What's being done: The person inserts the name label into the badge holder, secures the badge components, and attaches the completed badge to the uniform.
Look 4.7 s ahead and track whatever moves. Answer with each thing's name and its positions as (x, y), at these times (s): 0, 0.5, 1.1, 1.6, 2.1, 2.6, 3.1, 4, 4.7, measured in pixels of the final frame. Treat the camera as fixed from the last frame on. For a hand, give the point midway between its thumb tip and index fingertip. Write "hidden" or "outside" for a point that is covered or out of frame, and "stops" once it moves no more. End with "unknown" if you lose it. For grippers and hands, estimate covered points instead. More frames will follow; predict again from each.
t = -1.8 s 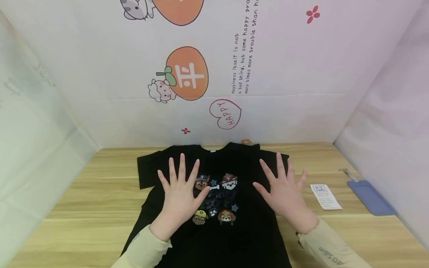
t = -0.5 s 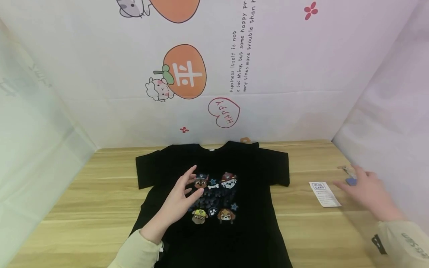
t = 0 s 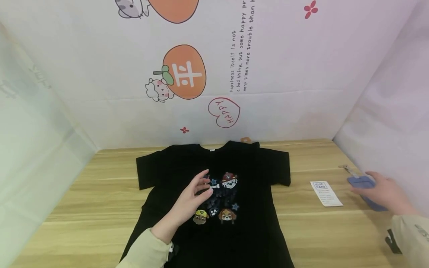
blue badge holder frame with clear window: (368, 191) (365, 191) (364, 193) (365, 194) (356, 191) (322, 186) (283, 183) (248, 193) (241, 197)
metal badge pin with clear strap: (349, 170) (348, 171) (348, 171) (347, 170) (337, 170) (310, 162) (271, 159) (236, 166) (232, 168)
left hand: (215, 179) (226, 180) (245, 181) (245, 183) (245, 181) (243, 177) (242, 177) (240, 176) (234, 175)
right hand: (365, 180) (367, 185) (367, 184) (375, 181) (366, 176) (329, 173) (292, 171) (260, 178) (252, 184)

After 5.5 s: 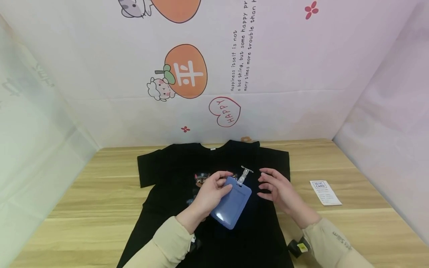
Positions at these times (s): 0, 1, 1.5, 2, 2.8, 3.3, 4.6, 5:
blue badge holder frame with clear window: (231, 203) (228, 213) (229, 212) (228, 203) (236, 186) stops
metal badge pin with clear strap: (244, 175) (249, 195) (249, 197) (248, 189) (250, 179) (242, 190) (240, 196) (242, 199)
left hand: (236, 179) (240, 191) (240, 192) (234, 180) (237, 182) (239, 184) (241, 186) (241, 189)
right hand: (265, 172) (254, 184) (254, 191) (256, 184) (259, 177) (249, 190) (247, 198) (250, 202)

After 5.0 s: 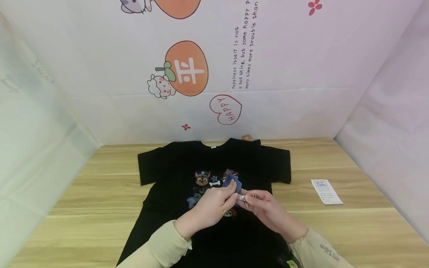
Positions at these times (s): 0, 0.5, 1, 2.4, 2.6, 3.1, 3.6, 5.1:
blue badge holder frame with clear window: (233, 185) (234, 187) (233, 183) (227, 190) (228, 191) (226, 191) (223, 187) (214, 182)
metal badge pin with clear strap: (243, 198) (246, 195) (246, 185) (253, 191) (254, 191) (256, 187) (256, 186) (250, 208)
left hand: (242, 188) (240, 191) (236, 182) (222, 183) (221, 185) (220, 184) (216, 182) (207, 178)
right hand: (250, 201) (254, 201) (259, 196) (265, 192) (267, 190) (266, 182) (267, 177) (251, 197)

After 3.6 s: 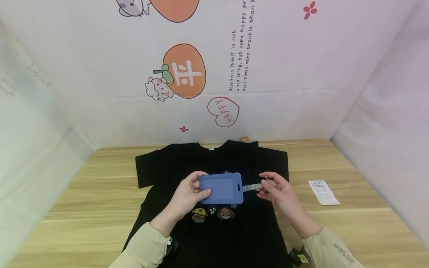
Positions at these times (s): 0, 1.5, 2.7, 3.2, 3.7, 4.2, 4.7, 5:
blue badge holder frame with clear window: (221, 188) (212, 183) (215, 185) (216, 186) (218, 187) (221, 189) (226, 192) (226, 194)
metal badge pin with clear strap: (254, 187) (250, 212) (251, 208) (248, 213) stops
left hand: (215, 184) (206, 180) (208, 182) (209, 182) (211, 183) (214, 185) (219, 187) (220, 189)
right hand: (264, 178) (249, 198) (250, 197) (253, 186) (257, 176) (254, 188) (244, 208) (241, 213)

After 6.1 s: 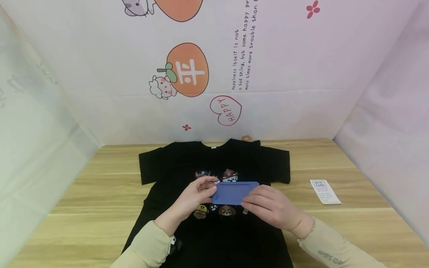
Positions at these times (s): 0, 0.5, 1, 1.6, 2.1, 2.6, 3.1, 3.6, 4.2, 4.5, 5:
blue badge holder frame with clear window: (235, 194) (232, 192) (231, 197) (230, 198) (229, 198) (227, 194) stops
right hand: (248, 206) (248, 194) (246, 192) (245, 189) (244, 187) (247, 187) (247, 189) (246, 188) (252, 187) stops

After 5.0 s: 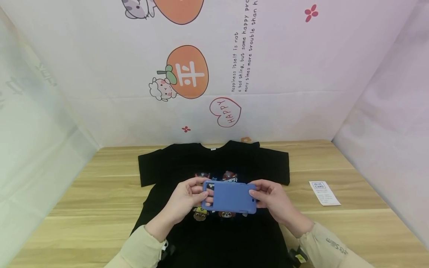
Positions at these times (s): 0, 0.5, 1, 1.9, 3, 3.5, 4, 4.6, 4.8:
blue badge holder frame with clear window: (225, 196) (221, 194) (216, 191) (219, 193) (222, 196) stops
blue badge holder back plate: (235, 197) (245, 196) (267, 188) (277, 209) stops
left hand: (214, 187) (211, 185) (205, 182) (208, 184) (211, 187) stops
right hand: (253, 189) (262, 188) (283, 181) (288, 196) (292, 196) (305, 188) (317, 182) (321, 183) (321, 184)

